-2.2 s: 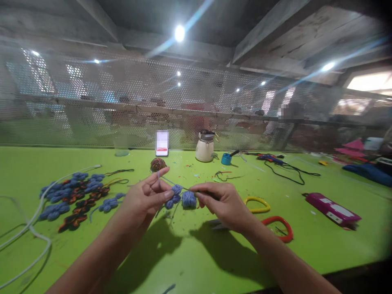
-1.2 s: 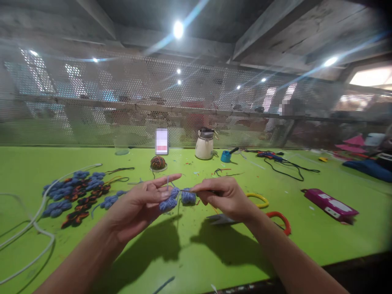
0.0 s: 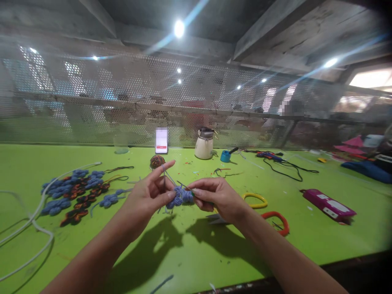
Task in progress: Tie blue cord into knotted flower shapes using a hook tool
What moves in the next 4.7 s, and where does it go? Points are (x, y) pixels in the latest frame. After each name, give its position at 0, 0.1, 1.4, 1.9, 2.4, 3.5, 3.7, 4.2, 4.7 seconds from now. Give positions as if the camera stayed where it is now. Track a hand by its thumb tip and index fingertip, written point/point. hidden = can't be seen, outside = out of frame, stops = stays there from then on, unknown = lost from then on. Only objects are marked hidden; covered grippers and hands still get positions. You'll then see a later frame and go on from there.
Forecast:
blue knotted cord flower: (176, 197) (176, 197) (176, 195) (175, 204) (177, 199) (173, 200) (173, 196) (171, 201) (169, 205)
crochet hook tool: (190, 189) (190, 190) (187, 191) (198, 194) (196, 191) (190, 194) (192, 191) (191, 193) (194, 195)
left hand: (179, 190)/(174, 162) (179, 190)/(175, 164) (181, 188)/(166, 161) (180, 197)/(170, 166) (159, 173)/(161, 178) (160, 176)/(151, 190) (177, 180)/(181, 168) (180, 195)/(182, 176) (177, 202)/(181, 174)
right hand: (193, 193)/(187, 190) (193, 193)/(184, 187) (186, 189)/(180, 179) (190, 199)/(176, 186) (193, 197)/(182, 186) (186, 198)/(174, 189) (187, 194)/(174, 186) (186, 196)/(179, 186) (188, 200)/(182, 196)

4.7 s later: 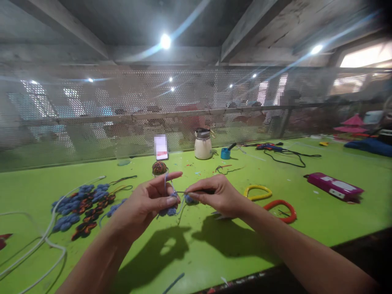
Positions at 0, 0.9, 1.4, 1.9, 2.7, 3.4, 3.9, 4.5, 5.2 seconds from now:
blue knotted cord flower: (171, 204) (174, 204) (175, 202) (175, 199) (165, 197) (179, 195) (168, 193) (178, 199) (185, 192)
left hand: (178, 200)/(180, 173) (184, 201)/(186, 185) (183, 195)/(182, 171) (181, 190)/(177, 171) (170, 192)/(167, 191) (183, 191)/(176, 165) (175, 188)/(176, 171) (184, 201)/(186, 195) (189, 182)/(189, 178)
right hand: (189, 197)/(184, 195) (189, 196)/(184, 197) (185, 197)/(177, 189) (185, 191)/(179, 186) (188, 196)/(182, 195) (187, 189)/(187, 193) (186, 195)/(187, 197) (185, 192)/(181, 192) (190, 182)/(188, 183)

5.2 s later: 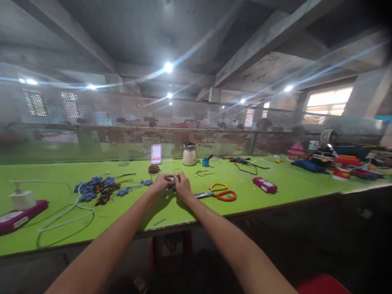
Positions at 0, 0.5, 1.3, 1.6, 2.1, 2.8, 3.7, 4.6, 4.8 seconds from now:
left hand: (176, 176)/(176, 174) (176, 182)/(174, 175) (175, 184)/(175, 173) (174, 185)/(174, 171) (170, 186)/(173, 171) (169, 182)/(172, 167) (170, 180)/(170, 166) stops

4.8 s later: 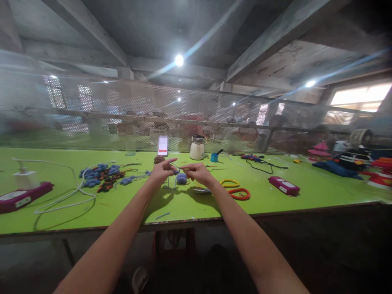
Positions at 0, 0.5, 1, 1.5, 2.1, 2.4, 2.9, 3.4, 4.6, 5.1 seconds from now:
blue knotted cord flower: (173, 171) (176, 173) (174, 174) (178, 176) (175, 173) (173, 174) (172, 175) (172, 176) (173, 177) (175, 179)
left hand: (178, 173)/(178, 160) (179, 173)/(179, 158) (180, 170)/(175, 160) (180, 175)/(180, 160) (179, 168)/(176, 159) (177, 167)/(175, 158) (175, 168)/(175, 159) (176, 170)/(176, 160) (174, 173)/(175, 166) (180, 178)/(183, 166)
right hand: (183, 172)/(179, 169) (183, 171)/(179, 168) (178, 172)/(175, 169) (179, 175)/(179, 174) (181, 169)/(179, 168) (182, 170)/(180, 171) (182, 172)/(181, 174) (182, 172)/(181, 176) stops

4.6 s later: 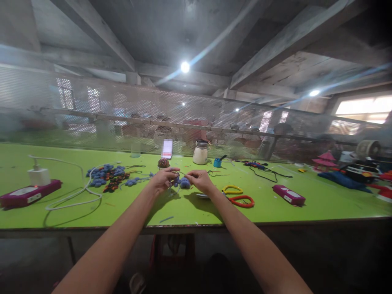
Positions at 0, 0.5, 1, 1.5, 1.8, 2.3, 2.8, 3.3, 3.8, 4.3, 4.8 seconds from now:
blue knotted cord flower: (177, 180) (179, 183) (179, 178) (179, 181) (179, 183) (190, 178) (195, 174) (190, 179) (186, 182) (182, 181) (181, 177)
crochet hook tool: (187, 176) (186, 177) (187, 172) (188, 174) (189, 174) (194, 168) (199, 166) (194, 169) (189, 172) (188, 175) (190, 178)
left hand: (179, 176)/(180, 169) (184, 182)/(188, 169) (180, 173)/(181, 161) (182, 177)/(178, 175) (184, 178)/(180, 164) (183, 175)/(176, 161) (169, 161)/(170, 169) (176, 166)/(175, 174) (179, 171)/(175, 175) (186, 176)/(185, 165) (186, 176)/(183, 164)
right hand: (186, 176)/(185, 180) (183, 178)/(185, 182) (186, 173)/(186, 176) (186, 174)/(186, 179) (186, 174)/(183, 173) (189, 169)/(193, 174) (194, 166)/(198, 172) (190, 170)/(194, 175) (185, 174)/(188, 178) (186, 173)/(186, 174) (186, 175)/(184, 171)

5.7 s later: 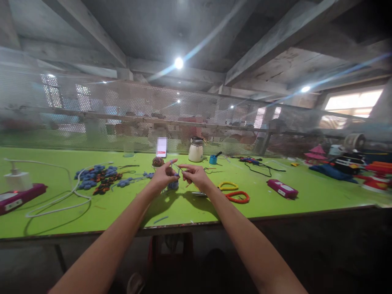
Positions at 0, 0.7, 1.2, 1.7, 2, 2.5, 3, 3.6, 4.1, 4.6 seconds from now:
blue knotted cord flower: (174, 176) (176, 175) (176, 177) (174, 182) (173, 183) (173, 184) (174, 178) (176, 177) (175, 175) (173, 175)
crochet hook tool: (184, 174) (188, 172) (188, 171) (185, 179) (185, 180) (183, 182) (182, 179) (183, 177) (185, 172) (180, 173)
left hand: (182, 178)/(178, 160) (179, 178)/(177, 160) (179, 178)/(179, 161) (177, 181)/(179, 171) (175, 182)/(178, 173) (173, 184)/(177, 177) (177, 183)/(177, 173) (178, 173)/(176, 162) (179, 172)/(176, 163) (171, 174)/(173, 165)
right hand: (181, 173)/(178, 166) (185, 170)/(181, 166) (185, 173)/(180, 169) (184, 180)/(178, 179) (185, 182)/(178, 179) (184, 185)/(177, 184) (183, 186)/(175, 182) (179, 173)/(177, 172) (180, 172)/(176, 169) (183, 177)/(176, 172)

